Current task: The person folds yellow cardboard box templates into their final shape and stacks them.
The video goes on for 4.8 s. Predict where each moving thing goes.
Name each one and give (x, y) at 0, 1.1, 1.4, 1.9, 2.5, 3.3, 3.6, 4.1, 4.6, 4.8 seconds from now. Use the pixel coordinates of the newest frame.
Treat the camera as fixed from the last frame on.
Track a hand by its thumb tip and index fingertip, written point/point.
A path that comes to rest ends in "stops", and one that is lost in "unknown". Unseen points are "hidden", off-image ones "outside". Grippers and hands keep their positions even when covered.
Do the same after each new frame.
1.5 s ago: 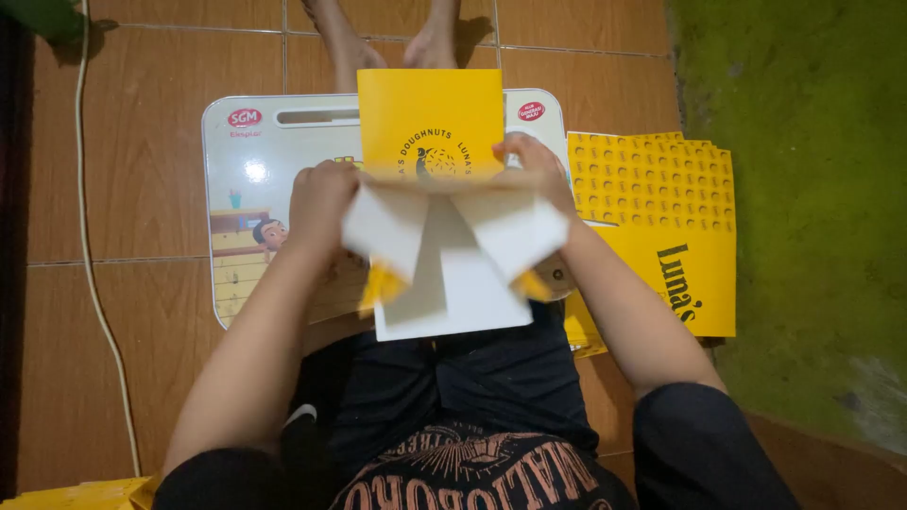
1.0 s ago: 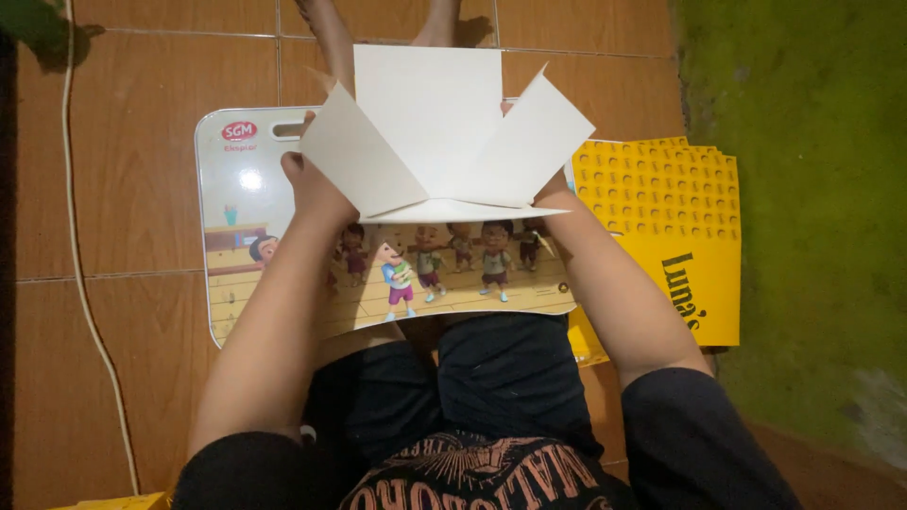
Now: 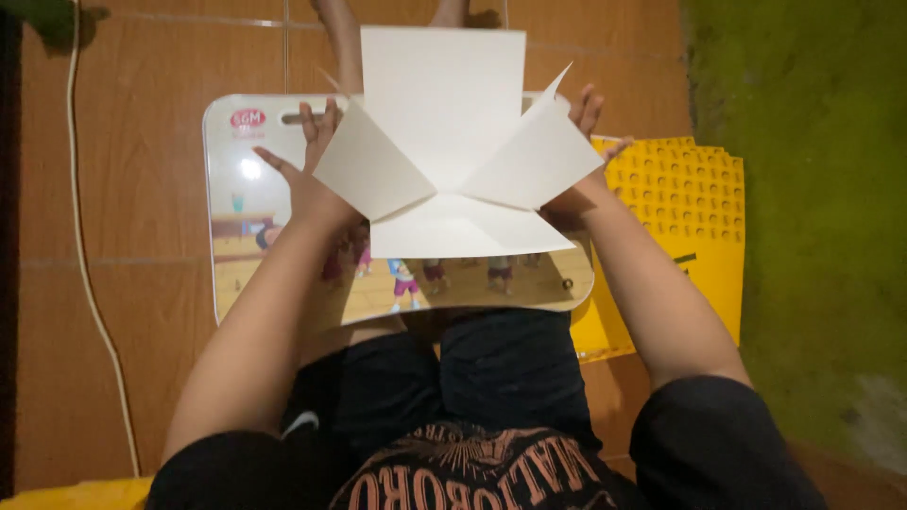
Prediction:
yellow cardboard box template: (448, 163) (459, 218) (478, 200) (467, 200) (453, 206) (444, 216) stops
left hand: (363, 166)/(356, 117) (360, 220)/(373, 189) (455, 216)/(501, 172) (430, 211)/(441, 166) (446, 213)/(445, 177) (447, 298)/(407, 245) stops
right hand: (550, 159)/(555, 109) (527, 211)/(510, 194) (524, 194)/(513, 173) (530, 178)/(531, 150) (606, 159)/(609, 131) (426, 216)/(458, 139) (425, 211)/(466, 126) (371, 160)/(440, 94) (415, 216)/(426, 158) (415, 213)/(444, 151)

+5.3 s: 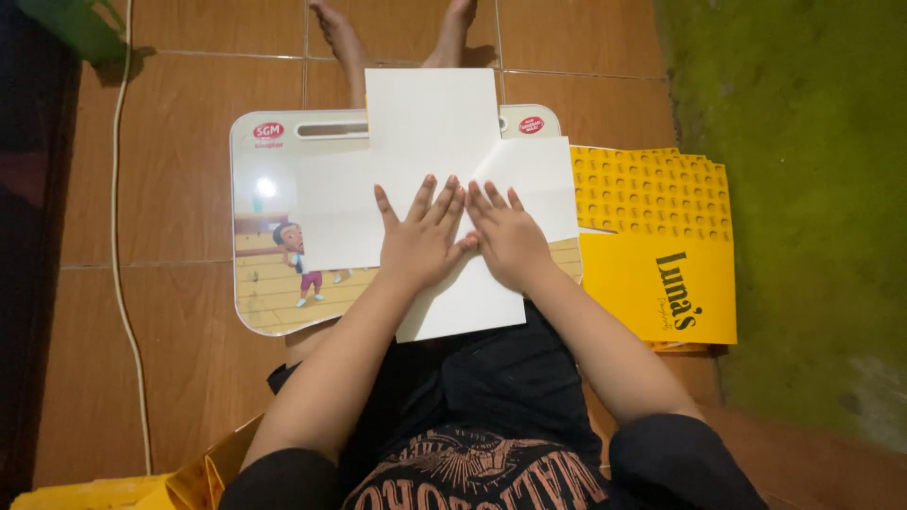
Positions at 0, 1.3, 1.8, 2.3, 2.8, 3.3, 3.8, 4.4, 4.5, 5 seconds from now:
yellow cardboard box template: (442, 201) (439, 195) (435, 198) (433, 202) (439, 199) (422, 205) (417, 200) (416, 204) (419, 204) (424, 211)
left hand: (476, 235)/(459, 194) (483, 234)/(462, 190) (483, 232)/(461, 190) (490, 226)/(458, 189) (502, 233)/(495, 193) (482, 224)/(484, 188) (509, 202)/(500, 171) (501, 200)/(497, 164) (504, 201)/(499, 163) (492, 220)/(487, 181)
right hand: (472, 233)/(462, 197) (477, 173)/(483, 147) (483, 164)/(501, 128) (507, 222)/(572, 178) (551, 238)/(583, 210) (476, 249)/(484, 201) (457, 266)/(467, 255) (506, 275)/(505, 239) (510, 284)/(510, 248) (481, 209)/(481, 171)

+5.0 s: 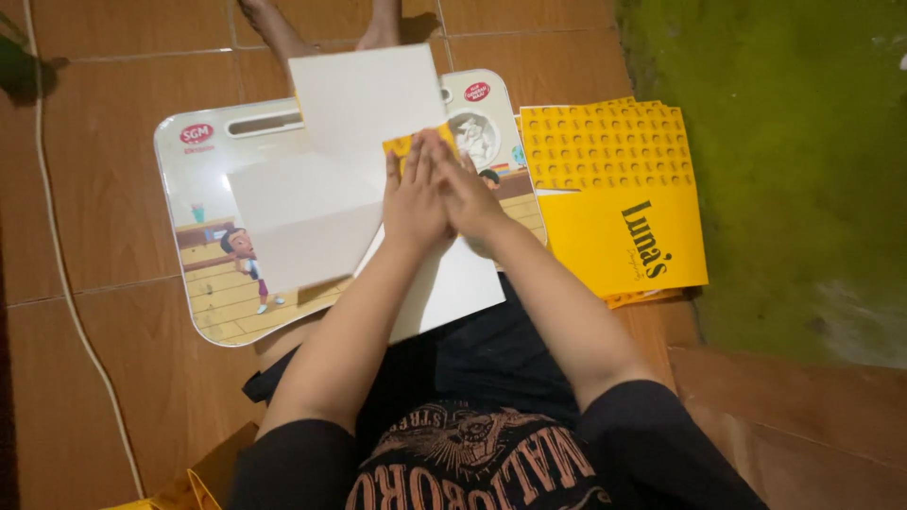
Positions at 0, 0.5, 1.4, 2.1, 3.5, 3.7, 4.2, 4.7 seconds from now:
yellow cardboard box template: (380, 195) (373, 209) (391, 192) (405, 189) (401, 199) (404, 201) (404, 201) (397, 210)
left hand: (452, 196)/(441, 156) (443, 259)/(423, 215) (311, 205)/(212, 151) (429, 237)/(392, 184) (415, 203)/(355, 166) (415, 210)/(357, 171) (411, 204)/(379, 170) (365, 187)/(350, 148)
right hand: (439, 185)/(432, 146) (399, 200)/(405, 148) (360, 215)/(354, 173) (426, 157)/(412, 130) (351, 107)/(361, 77) (354, 98)/(365, 48) (401, 187)/(390, 180) (388, 209)/(387, 182)

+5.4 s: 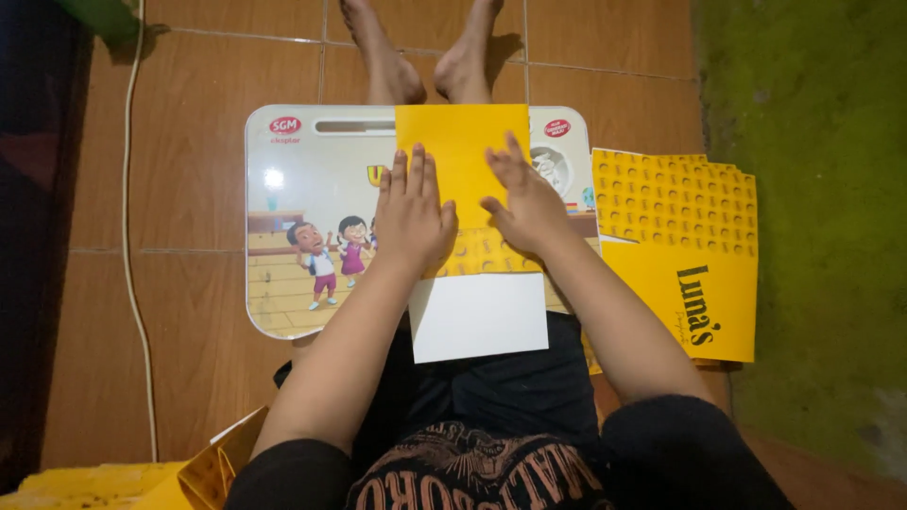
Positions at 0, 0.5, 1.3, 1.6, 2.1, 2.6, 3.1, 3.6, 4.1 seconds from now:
yellow cardboard box template: (471, 229) (469, 231) (471, 225) (467, 197) (465, 181) (474, 179) (472, 181) (468, 179) (471, 187)
left hand: (449, 200)/(429, 161) (467, 204)/(428, 162) (470, 202)/(433, 159) (465, 195)/(455, 162) (453, 152)/(454, 154) (451, 221)/(437, 157) (480, 210)/(446, 162) (462, 213)/(447, 172) (474, 213)/(447, 175)
right hand: (480, 202)/(487, 150) (491, 152)/(505, 113) (466, 372)/(459, 270) (501, 301)/(494, 297) (469, 214)/(473, 205) (437, 213)/(464, 171) (523, 199)/(560, 161) (448, 194)/(441, 159) (483, 209)/(511, 157)

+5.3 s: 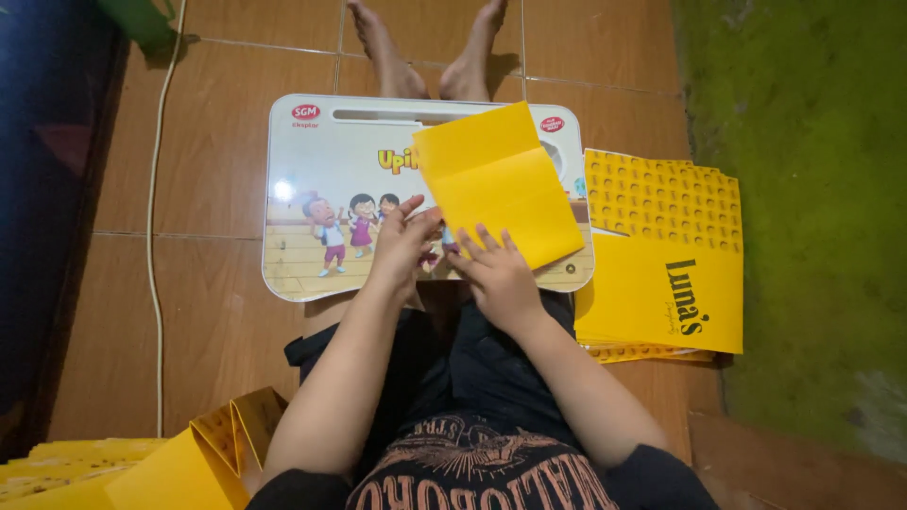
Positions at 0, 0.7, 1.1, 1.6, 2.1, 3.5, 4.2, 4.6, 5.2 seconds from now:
yellow cardboard box template: (496, 191) (481, 199) (189, 223) (110, 327) (126, 333) (156, 306) stops
yellow cardboard box template: (663, 251) (663, 251) (663, 251) (663, 251) (663, 251) (663, 251) (629, 248) (642, 253) (670, 254)
left hand: (435, 213)/(415, 201) (438, 257)/(411, 228) (187, 287)/(176, 283) (120, 362)/(100, 385) (142, 374)/(127, 396) (450, 206)/(420, 167) (641, 166)/(656, 129) (643, 169)/(655, 140) (635, 186)/(636, 154)
right hand: (464, 273)/(444, 255) (544, 240)/(559, 217) (289, 227)/(272, 183) (184, 313)/(171, 266) (211, 313)/(211, 283) (484, 210)/(502, 175) (630, 295)/(690, 339) (648, 286)/(690, 329) (688, 315)/(736, 342)

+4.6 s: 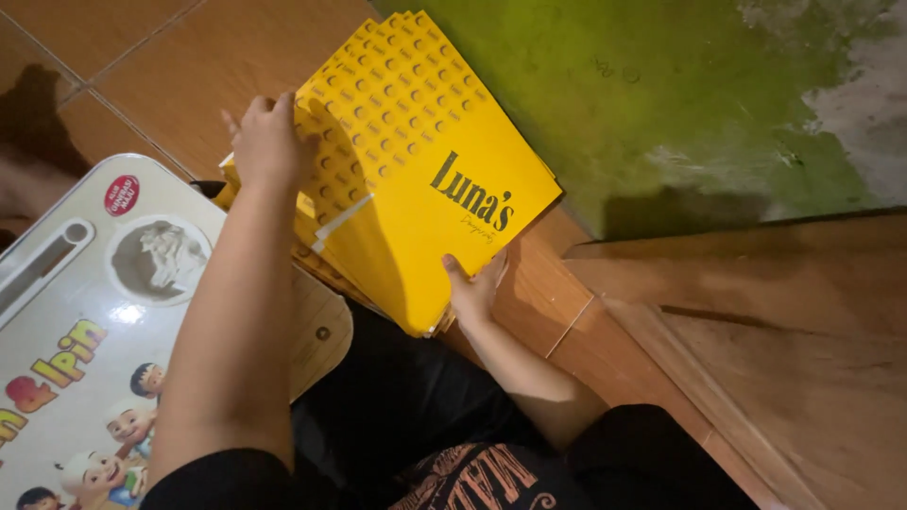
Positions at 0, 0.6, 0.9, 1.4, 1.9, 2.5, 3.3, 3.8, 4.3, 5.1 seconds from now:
yellow cardboard box template: (418, 184) (436, 163) (450, 141) (130, 371) outside (30, 431) (1, 449) outside outside outside
left hand: (316, 140)/(293, 97) (332, 156)/(300, 117) (311, 134)/(274, 98) outside outside outside/(42, 499) (121, 493)/(111, 488) outside outside (125, 454)/(24, 429)
right hand: (435, 247)/(505, 236) (485, 253)/(541, 237) (519, 236)/(565, 198) (285, 295)/(276, 226) (162, 243)/(173, 220) (184, 341)/(157, 331) (208, 466)/(172, 461) (169, 383)/(101, 375) (187, 378)/(147, 396) (201, 393)/(164, 314)

